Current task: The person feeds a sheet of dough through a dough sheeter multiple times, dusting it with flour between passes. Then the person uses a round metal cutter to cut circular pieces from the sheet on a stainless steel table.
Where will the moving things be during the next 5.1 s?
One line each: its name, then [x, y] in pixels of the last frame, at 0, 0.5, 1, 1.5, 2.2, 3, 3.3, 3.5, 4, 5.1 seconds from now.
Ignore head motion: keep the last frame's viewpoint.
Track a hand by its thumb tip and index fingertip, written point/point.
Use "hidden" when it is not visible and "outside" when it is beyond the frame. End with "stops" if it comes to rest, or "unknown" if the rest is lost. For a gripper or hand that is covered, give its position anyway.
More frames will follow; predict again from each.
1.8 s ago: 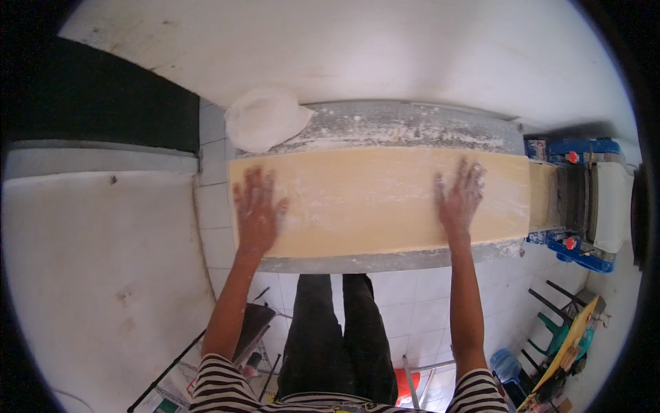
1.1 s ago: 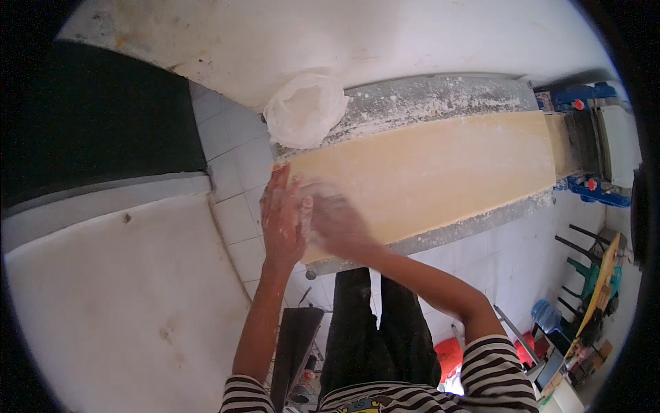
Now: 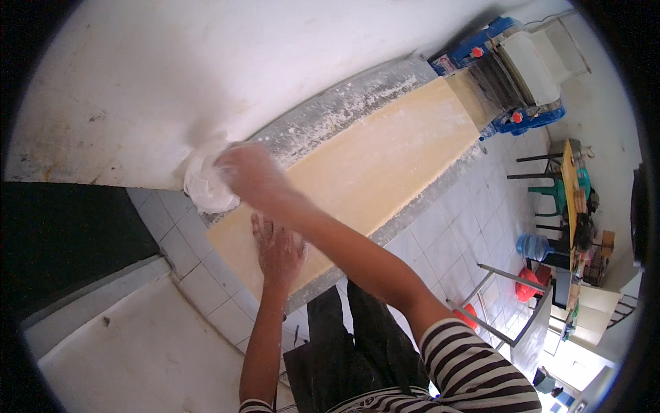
long yellow dough sheet: [366, 178] [366, 178] [366, 178] [366, 178] [366, 178] [366, 178] [366, 178] [366, 178] [366, 178] [435, 131]
left hand: [303, 234]/[289, 203] [302, 235]/[283, 206] [289, 242]/[271, 213] [397, 183]/[380, 151] [248, 256]/[225, 234] [241, 301]/[229, 285] [242, 251]/[223, 230] [293, 264]/[266, 238] [400, 159]/[386, 130] [450, 95]/[451, 93]
right hand: [222, 173]/[224, 167] [320, 177]/[339, 139] [367, 141]/[374, 107] [435, 134]/[448, 116] [312, 225]/[329, 188] [247, 248]/[258, 211] [225, 263]/[223, 229] [323, 229]/[331, 193] [472, 118]/[478, 114] [463, 117]/[465, 115]

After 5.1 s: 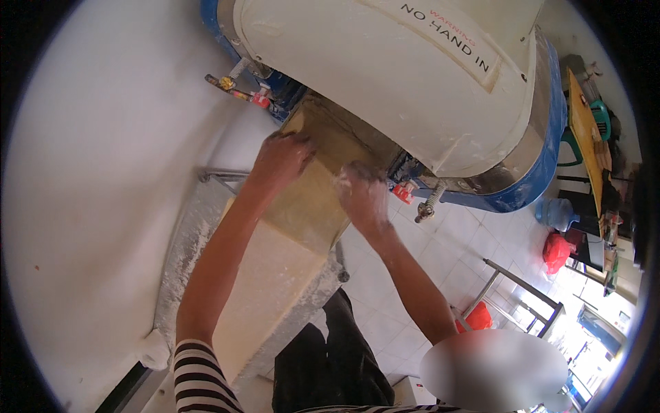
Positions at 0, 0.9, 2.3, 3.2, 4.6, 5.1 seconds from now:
long yellow dough sheet: [278, 253] [287, 254] [275, 232] [276, 240] [278, 251] [278, 249]
left hand: [304, 158]/[308, 149] [313, 142]/[309, 135] [200, 310]/[196, 304] [210, 303]/[212, 308] [200, 331]/[200, 335] [202, 331]/[203, 334]
right hand: [336, 183]/[342, 174] [342, 163]/[350, 156] [240, 357]/[239, 351] [331, 216]/[336, 214] [341, 230]/[339, 212] [343, 231]/[346, 214]

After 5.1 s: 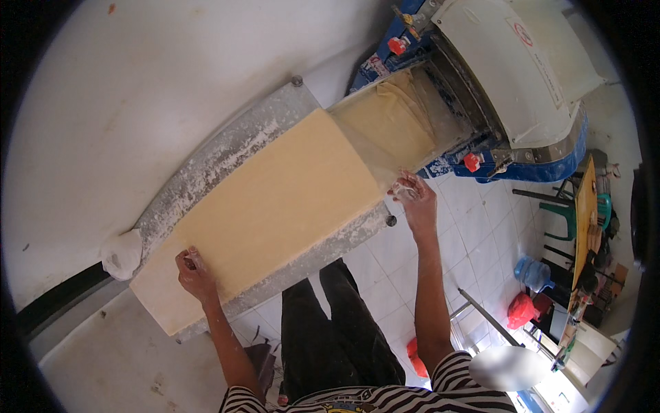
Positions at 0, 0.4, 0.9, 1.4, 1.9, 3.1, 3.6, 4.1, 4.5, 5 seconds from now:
long yellow dough sheet: [287, 201] [284, 201] [282, 200] [273, 205] [271, 214] [253, 230] [246, 232] [253, 224] [259, 215] [248, 224]
left hand: [192, 247]/[190, 253] [193, 247]/[190, 253] [193, 248]/[190, 255] [195, 250]/[194, 256] [196, 249]/[189, 252] [209, 210]/[207, 205] [194, 222]/[197, 213] [191, 226]/[187, 210] [184, 235]/[181, 226] [182, 245]/[177, 243]
right hand: [394, 187]/[398, 175] [378, 202]/[387, 197] [342, 223]/[350, 189] [334, 224]/[351, 182] [336, 234]/[341, 220] [291, 251]/[295, 257] [221, 295]/[230, 274] [218, 302]/[229, 277] [213, 309]/[225, 281] [205, 318]/[216, 288]

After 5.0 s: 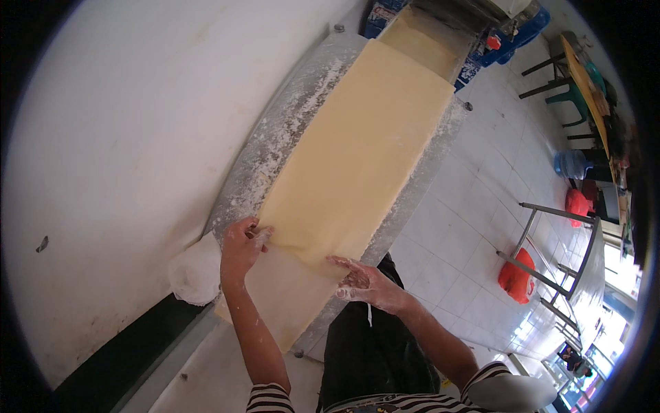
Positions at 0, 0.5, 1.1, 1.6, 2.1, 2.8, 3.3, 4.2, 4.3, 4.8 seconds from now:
long yellow dough sheet: [345, 165] [343, 159] [340, 169] [338, 169] [340, 172] [332, 186] stops
left hand: [272, 229]/[263, 232] [277, 218]/[269, 212] [269, 223]/[265, 221] [266, 233]/[258, 226] [257, 244]/[250, 236] [251, 258]/[244, 250] [252, 263]/[246, 253] [252, 264]/[245, 255] [247, 273]/[239, 265] [241, 278]/[236, 272]
right hand: [338, 292]/[331, 259] [337, 285]/[336, 254] [336, 303]/[332, 264] [338, 308]/[331, 273] [329, 316]/[320, 277] [327, 326]/[315, 288] [325, 326]/[312, 289] [318, 331]/[308, 291] [315, 342]/[303, 301] [314, 342]/[300, 308]

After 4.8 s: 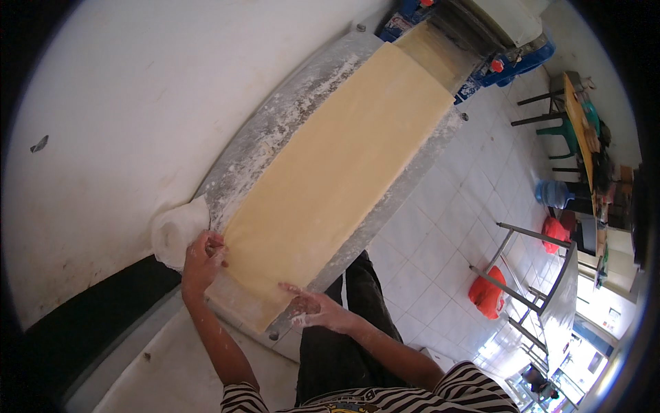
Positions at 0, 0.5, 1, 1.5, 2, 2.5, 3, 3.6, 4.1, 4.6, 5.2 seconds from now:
long yellow dough sheet: [328, 170] [329, 174] [329, 180] [324, 184] [327, 185] [328, 191] [330, 192] [324, 197] [323, 194] [324, 183] [324, 182]
left hand: [224, 249]/[219, 242] [221, 258]/[215, 252] [223, 260]/[216, 251] [213, 270]/[204, 265] [217, 267]/[209, 263] [212, 273]/[208, 268] [210, 277]/[204, 273] [209, 279]/[195, 276] [218, 287]/[215, 293] [214, 285]/[215, 292] [221, 290]/[221, 296]
right hand: [294, 322]/[281, 287] [284, 339]/[272, 301] [283, 329]/[273, 295] [276, 342]/[262, 306] [279, 338]/[268, 305] [276, 343]/[267, 312] [277, 345]/[266, 316] [276, 344]/[269, 322] [259, 224]/[250, 214] [266, 223]/[247, 212] [255, 221]/[246, 213]

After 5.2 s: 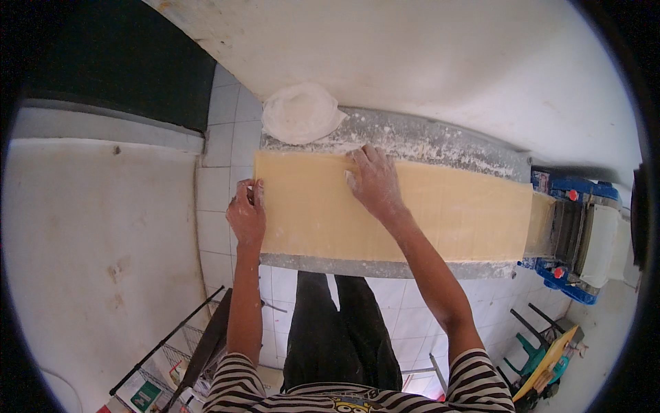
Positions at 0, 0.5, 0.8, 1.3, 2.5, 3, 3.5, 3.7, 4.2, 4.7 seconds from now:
long yellow dough sheet: [412, 210] [421, 208] [417, 204] [411, 214] [410, 216] [397, 207] [403, 211] [399, 218] stops
left hand: [260, 183]/[253, 186] [262, 184]/[255, 185] [263, 184]/[256, 186] [261, 184]/[253, 186] [291, 192]/[271, 165] unknown
right hand: [351, 175]/[353, 162] [355, 171]/[356, 160] [357, 169]/[360, 160] [350, 170]/[356, 164] [524, 245]/[520, 249] [520, 241]/[519, 235] [521, 245]/[525, 242] [506, 233]/[525, 225] [465, 190]/[491, 185] [308, 115]/[309, 106]

